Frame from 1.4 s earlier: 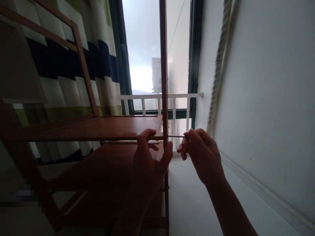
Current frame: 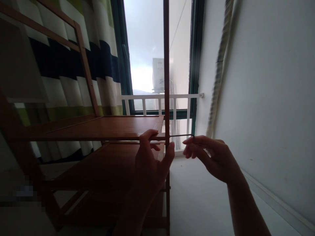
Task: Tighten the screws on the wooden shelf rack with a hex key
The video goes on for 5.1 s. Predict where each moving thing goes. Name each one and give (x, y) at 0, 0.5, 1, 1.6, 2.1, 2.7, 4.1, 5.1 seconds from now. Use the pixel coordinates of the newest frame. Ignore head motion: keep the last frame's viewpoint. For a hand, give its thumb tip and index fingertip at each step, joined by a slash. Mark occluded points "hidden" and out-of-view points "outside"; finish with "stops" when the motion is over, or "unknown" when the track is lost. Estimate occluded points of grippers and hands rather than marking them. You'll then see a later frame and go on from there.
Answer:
right hand: (191, 150)/(184, 145) (192, 141)/(188, 136) (189, 138)/(186, 125) (193, 142)/(192, 135) (190, 140)/(189, 130) (189, 138)/(189, 132) (191, 133)/(185, 141) (192, 146)/(188, 132)

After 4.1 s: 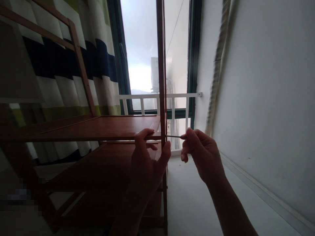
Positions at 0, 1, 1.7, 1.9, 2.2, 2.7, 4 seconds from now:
right hand: (187, 132)/(181, 140) (188, 145)/(184, 131) (188, 134)/(186, 127) (187, 136)/(183, 133) (187, 133)/(183, 139) (188, 140)/(186, 131) (188, 149)/(186, 134)

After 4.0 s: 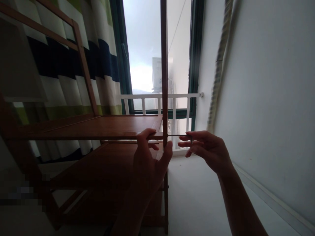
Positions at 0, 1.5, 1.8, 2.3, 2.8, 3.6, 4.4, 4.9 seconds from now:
right hand: (190, 149)/(188, 134) (193, 135)/(186, 138) (190, 135)/(188, 126) (188, 135)/(185, 146) (191, 146)/(188, 131) (190, 136)/(187, 127) (187, 141)/(185, 133) (190, 131)/(182, 139)

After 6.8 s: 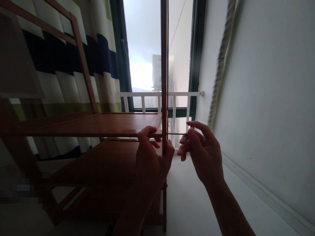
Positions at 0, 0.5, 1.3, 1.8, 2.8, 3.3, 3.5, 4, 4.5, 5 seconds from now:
right hand: (191, 132)/(188, 124) (187, 132)/(183, 151) (190, 130)/(183, 139) (187, 134)/(184, 137) (191, 129)/(182, 137) (187, 135)/(183, 143) (187, 133)/(180, 148) (187, 139)/(181, 132) (192, 131)/(181, 134) (186, 133)/(180, 146)

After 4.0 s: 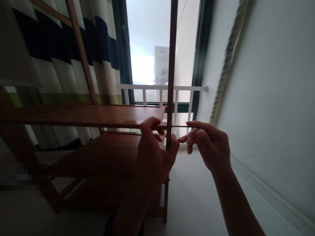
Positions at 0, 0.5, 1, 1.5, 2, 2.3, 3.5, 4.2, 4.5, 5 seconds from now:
right hand: (194, 132)/(187, 124) (199, 124)/(187, 127) (192, 126)/(186, 140) (199, 127)/(192, 119) (199, 138)/(188, 122) (201, 121)/(185, 126) (196, 132)/(192, 123) (200, 128)/(193, 120) (202, 128)/(194, 123) (205, 123)/(191, 131)

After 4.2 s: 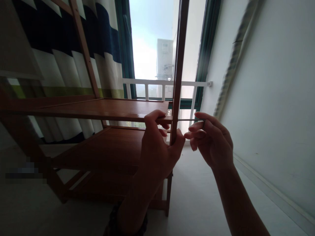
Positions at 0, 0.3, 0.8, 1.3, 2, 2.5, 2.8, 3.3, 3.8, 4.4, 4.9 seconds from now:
right hand: (208, 123)/(200, 114) (210, 122)/(202, 116) (213, 116)/(198, 125) (204, 119)/(197, 112) (209, 126)/(197, 114) (209, 114)/(194, 122) (203, 122)/(202, 111) (204, 119)/(201, 115) (210, 128)/(195, 119) (204, 122)/(198, 120) (205, 127)/(201, 116)

